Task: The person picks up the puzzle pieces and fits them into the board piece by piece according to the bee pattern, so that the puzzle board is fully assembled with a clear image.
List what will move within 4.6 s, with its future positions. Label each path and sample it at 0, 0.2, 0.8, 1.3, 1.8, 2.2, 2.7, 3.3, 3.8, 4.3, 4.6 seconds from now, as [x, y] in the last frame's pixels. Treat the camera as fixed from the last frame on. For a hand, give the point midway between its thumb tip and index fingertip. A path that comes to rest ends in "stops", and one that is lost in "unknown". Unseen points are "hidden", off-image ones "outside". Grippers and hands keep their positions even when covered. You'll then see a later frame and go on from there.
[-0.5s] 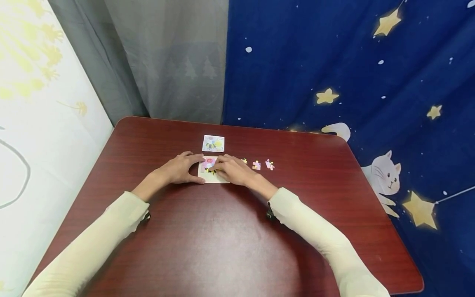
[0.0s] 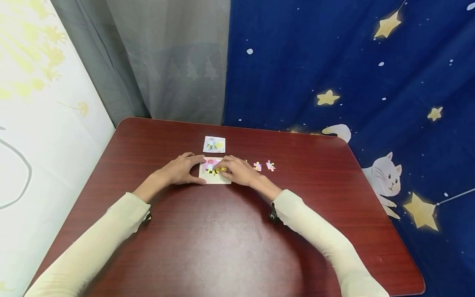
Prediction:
pink puzzle piece with bee stripes: [246, 162] [246, 162] [246, 162] [244, 163] [244, 162] [242, 162] [234, 163] [218, 168] [208, 174] stops
right hand: [212, 171] [216, 169] [231, 163] [238, 164] [238, 164] [236, 163] [229, 163] [213, 169] [202, 174] [200, 178] [200, 178]

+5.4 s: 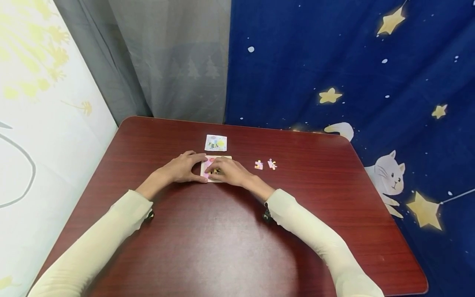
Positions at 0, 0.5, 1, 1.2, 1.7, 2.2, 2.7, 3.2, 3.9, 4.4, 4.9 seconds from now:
pink puzzle piece with orange patch: [259, 165] [259, 165] [259, 165] [259, 165] [259, 165] [259, 165] [254, 166] [244, 166] [231, 169] [223, 172] [218, 174]
right hand: [203, 175] [214, 174] [227, 169] [234, 167] [249, 164] [253, 166] [248, 167] [238, 166] [224, 170] [216, 173] [211, 175]

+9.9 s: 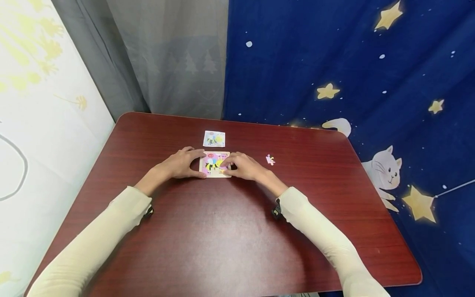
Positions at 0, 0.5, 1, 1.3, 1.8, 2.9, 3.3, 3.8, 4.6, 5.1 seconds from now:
pink puzzle piece with orange patch: [223, 170] [223, 171] [224, 171] [223, 171] [223, 171] [226, 168] [228, 165] [237, 162] [242, 159] [242, 159]
right hand: [218, 170] [218, 172] [219, 170] [231, 164] [248, 161] [219, 169] [222, 166] [234, 158] [251, 154] [263, 158]

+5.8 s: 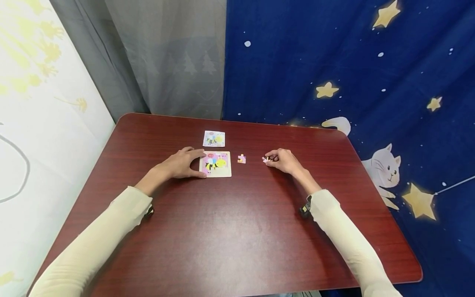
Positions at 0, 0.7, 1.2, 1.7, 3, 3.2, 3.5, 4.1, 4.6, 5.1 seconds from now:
pink puzzle piece with black markings: [266, 159] [246, 161] [233, 163] [223, 166] [215, 169] stops
right hand: [261, 160] [241, 162] [228, 163] [217, 168] [208, 171] [207, 171] [208, 171] [210, 169] [225, 162] [234, 159]

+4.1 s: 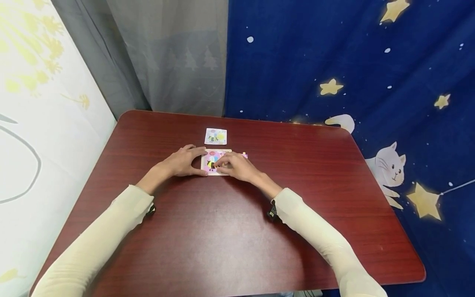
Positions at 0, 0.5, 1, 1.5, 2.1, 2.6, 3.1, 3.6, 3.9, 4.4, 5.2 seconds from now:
pink puzzle piece with orange patch: [245, 155] [245, 155] [245, 155] [243, 157] [242, 159] [236, 161] [229, 166] [226, 169] [225, 169] [225, 169] hidden
right hand: [212, 168] [227, 160] [236, 157] [238, 158] [236, 160] [231, 162] [224, 167] [220, 169] stops

